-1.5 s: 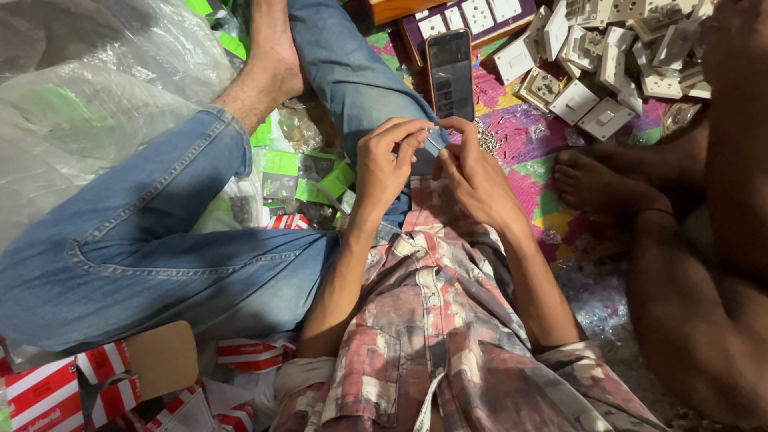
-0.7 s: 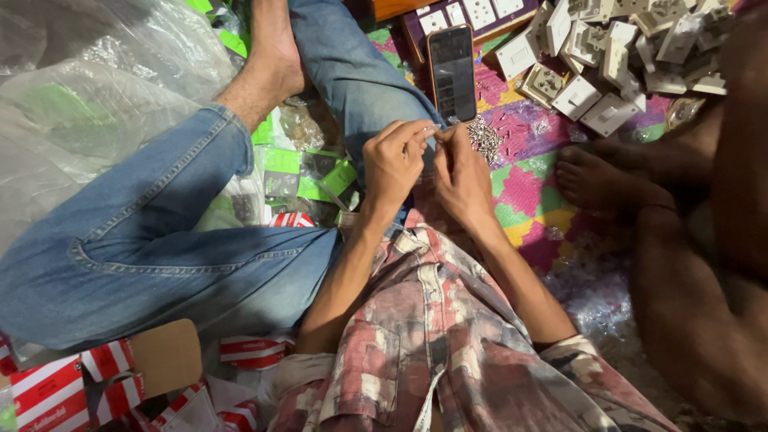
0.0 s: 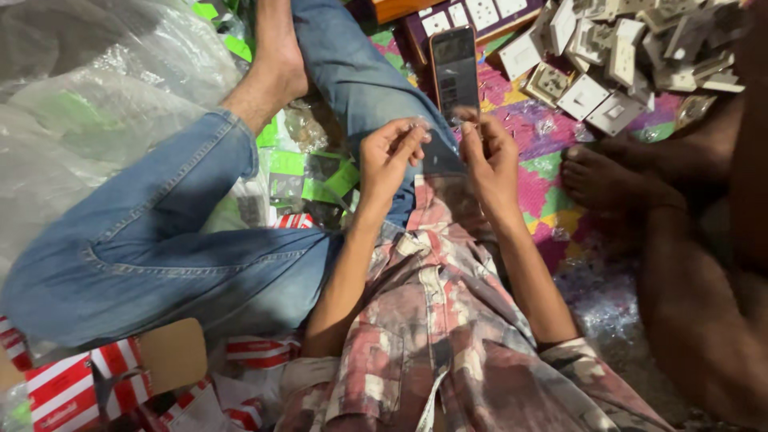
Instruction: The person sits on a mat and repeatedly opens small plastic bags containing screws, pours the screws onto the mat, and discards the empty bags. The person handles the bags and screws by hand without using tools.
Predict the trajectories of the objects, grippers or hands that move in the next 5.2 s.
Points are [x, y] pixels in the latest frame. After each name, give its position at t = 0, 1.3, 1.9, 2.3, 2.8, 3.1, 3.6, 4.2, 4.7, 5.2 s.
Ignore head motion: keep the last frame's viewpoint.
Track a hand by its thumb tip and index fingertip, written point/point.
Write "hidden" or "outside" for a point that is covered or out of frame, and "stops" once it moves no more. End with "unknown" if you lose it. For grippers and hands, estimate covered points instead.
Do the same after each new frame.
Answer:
small metal screwdriver: [475, 125] hidden [577, 131] [574, 136] hidden hidden hidden [427, 176] [500, 151] [556, 132]
small clear screw bag: [419, 125] [404, 175] [495, 138] [500, 137] [499, 137] [479, 145] [440, 161] [408, 180] [311, 153] [310, 153]
left hand: [417, 132]/[423, 128] [431, 162]/[437, 154] [494, 130]/[487, 133] [498, 135]/[490, 135] [497, 135]/[497, 133] [501, 137]/[497, 132] [441, 153]/[447, 151] [401, 169]/[403, 168] [330, 164]/[301, 139] [325, 162]/[306, 139]
right hand: [464, 129]/[456, 118] [413, 182]/[398, 154] [550, 129]/[549, 124] [550, 133]/[552, 131] [519, 144]/[523, 131] [456, 179]/[459, 160] [442, 164]/[451, 161] [422, 184]/[423, 176] [491, 153]/[491, 147] [543, 137]/[558, 126]

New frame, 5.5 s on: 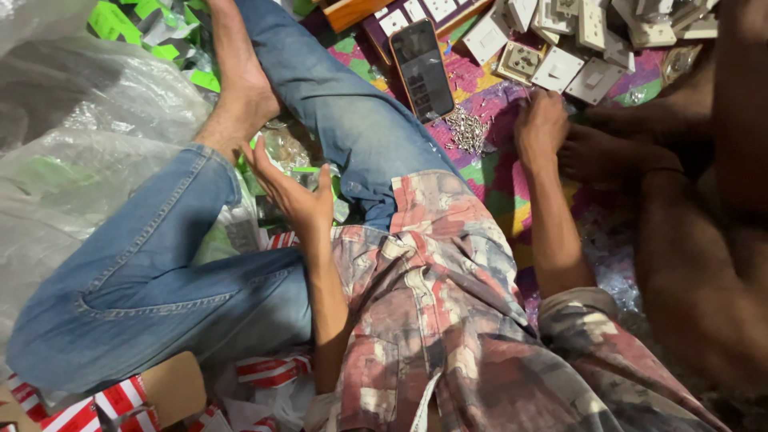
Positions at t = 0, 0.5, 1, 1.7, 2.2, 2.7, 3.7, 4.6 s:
small metal screwdriver: [528, 96] [538, 90] [436, 137] [361, 167] [366, 171] [369, 169] hidden hidden
small clear screw bag: hidden [525, 91] [390, 147] [354, 157] [360, 164] [363, 159] [366, 178] hidden
left hand: [324, 166]/[260, 142] [308, 165]/[241, 153] [364, 155]/[358, 139] [347, 157]/[347, 149] [361, 162]/[357, 154] [362, 156]/[358, 150] [268, 94]/[199, 17] [294, 84]/[210, 15]
right hand: [523, 103]/[530, 98] [519, 97]/[529, 92] [410, 142]/[409, 138] [368, 177]/[358, 144] [376, 181]/[368, 164] [378, 177]/[366, 161] [388, 188]/[381, 169] [388, 169]/[388, 161]

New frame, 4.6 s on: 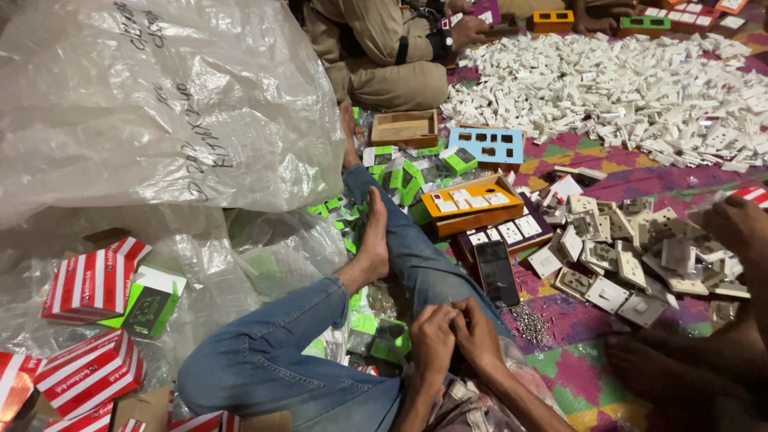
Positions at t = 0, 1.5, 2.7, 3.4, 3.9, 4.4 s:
small metal screwdriver: hidden hidden hidden [543, 298] [560, 309] [576, 303]
small clear screw bag: hidden [425, 303] [441, 329] [511, 295] [520, 298] [469, 280]
left hand: [405, 238]/[374, 193] [426, 300]/[429, 310] [450, 335]/[459, 339] [503, 293]/[504, 278] [513, 303]/[509, 283] [473, 277]/[468, 274]
right hand: [454, 312]/[455, 307] [429, 299]/[429, 298] [412, 287]/[411, 268] [516, 301]/[515, 292] [536, 308]/[540, 307] [556, 294]/[553, 289]

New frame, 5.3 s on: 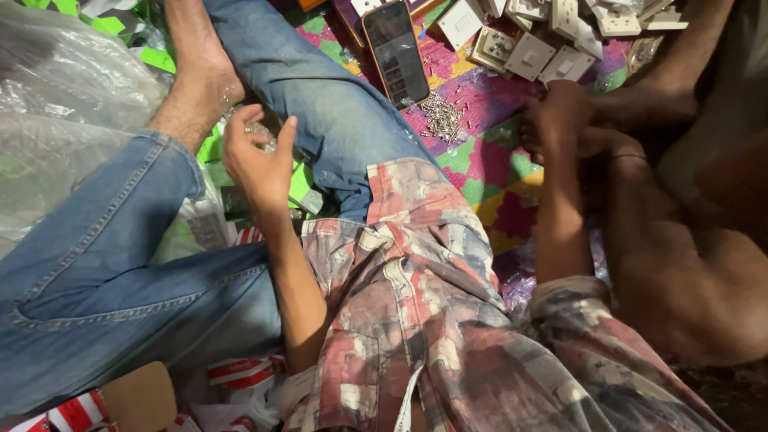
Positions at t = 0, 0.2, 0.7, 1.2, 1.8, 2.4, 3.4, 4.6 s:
small metal screwdriver: [535, 84] [539, 81] [432, 96] [399, 111] [359, 129] hidden hidden [496, 95]
small clear screw bag: hidden hidden [403, 113] [352, 112] [343, 124] [360, 124] [324, 107] [459, 101]
left hand: [292, 123]/[257, 110] [301, 118]/[276, 109] [405, 134]/[398, 111] [350, 119]/[348, 111] [344, 126]/[337, 113] [344, 131]/[351, 122] [316, 111]/[319, 101] [450, 101]/[446, 98]
right hand: [527, 103]/[546, 101] [533, 90]/[543, 90] [411, 116]/[406, 99] [388, 108]/[370, 106] [372, 141]/[360, 120] [375, 125]/[381, 118] [316, 179]/[331, 172] [469, 106]/[472, 102]

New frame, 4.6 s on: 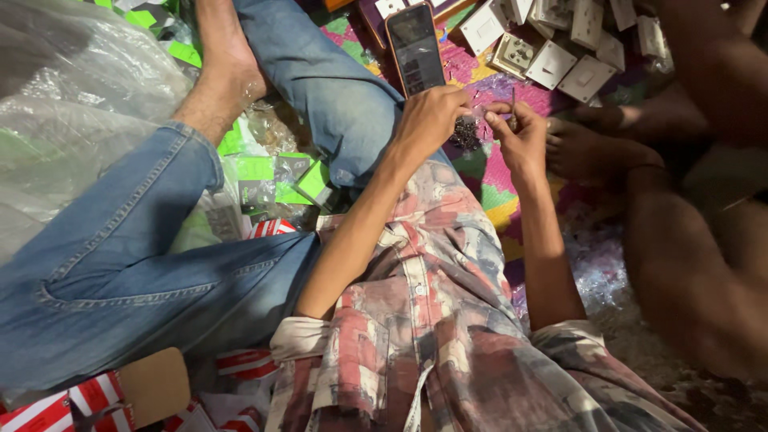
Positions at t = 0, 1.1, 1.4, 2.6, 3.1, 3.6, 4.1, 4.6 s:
small metal screwdriver: [514, 106] [529, 86] [534, 86] [440, 120] [449, 108] [408, 135] [400, 137] hidden
small clear screw bag: hidden hidden hidden [401, 119] [413, 134] [392, 126] [390, 131] [391, 133]
left hand: [467, 109]/[463, 106] [311, 143]/[274, 127] [317, 130]/[292, 121] [393, 131]/[395, 125] [404, 138]/[401, 130] [392, 130]/[386, 122] [392, 131]/[386, 122] [385, 131]/[383, 124]
right hand: [486, 115]/[489, 112] [522, 92]/[531, 93] [525, 95]/[533, 95] [411, 127]/[412, 127] [423, 121]/[414, 119] [416, 148]/[409, 122] [408, 151]/[407, 136] [444, 93]/[444, 88]

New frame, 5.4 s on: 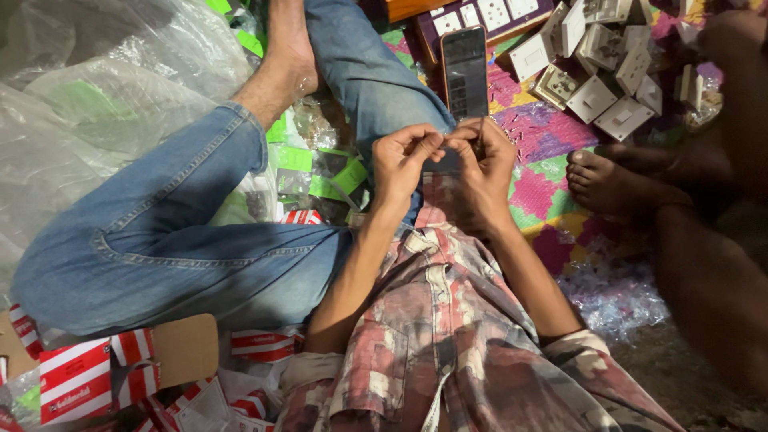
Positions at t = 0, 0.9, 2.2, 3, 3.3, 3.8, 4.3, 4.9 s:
small metal screwdriver: hidden hidden hidden hidden [564, 114] [560, 128] [509, 132] [438, 137]
small clear screw bag: [444, 143] [421, 130] [502, 138] [304, 148] hidden hidden hidden hidden
small clear screw bag: hidden hidden hidden hidden hidden [534, 126] [430, 126] [429, 138]
left hand: [439, 136]/[439, 133] [414, 125]/[416, 123] [501, 127]/[502, 128] [332, 132]/[311, 114] [329, 138]/[289, 112] [417, 131]/[414, 119] [423, 129]/[425, 121] [416, 135]/[423, 125]
right hand: [453, 138]/[455, 139] [430, 142]/[437, 146] [515, 135]/[513, 132] [544, 141]/[546, 143] [553, 126]/[562, 117] [536, 123]/[537, 128] [469, 134]/[452, 122] [436, 143]/[444, 139]

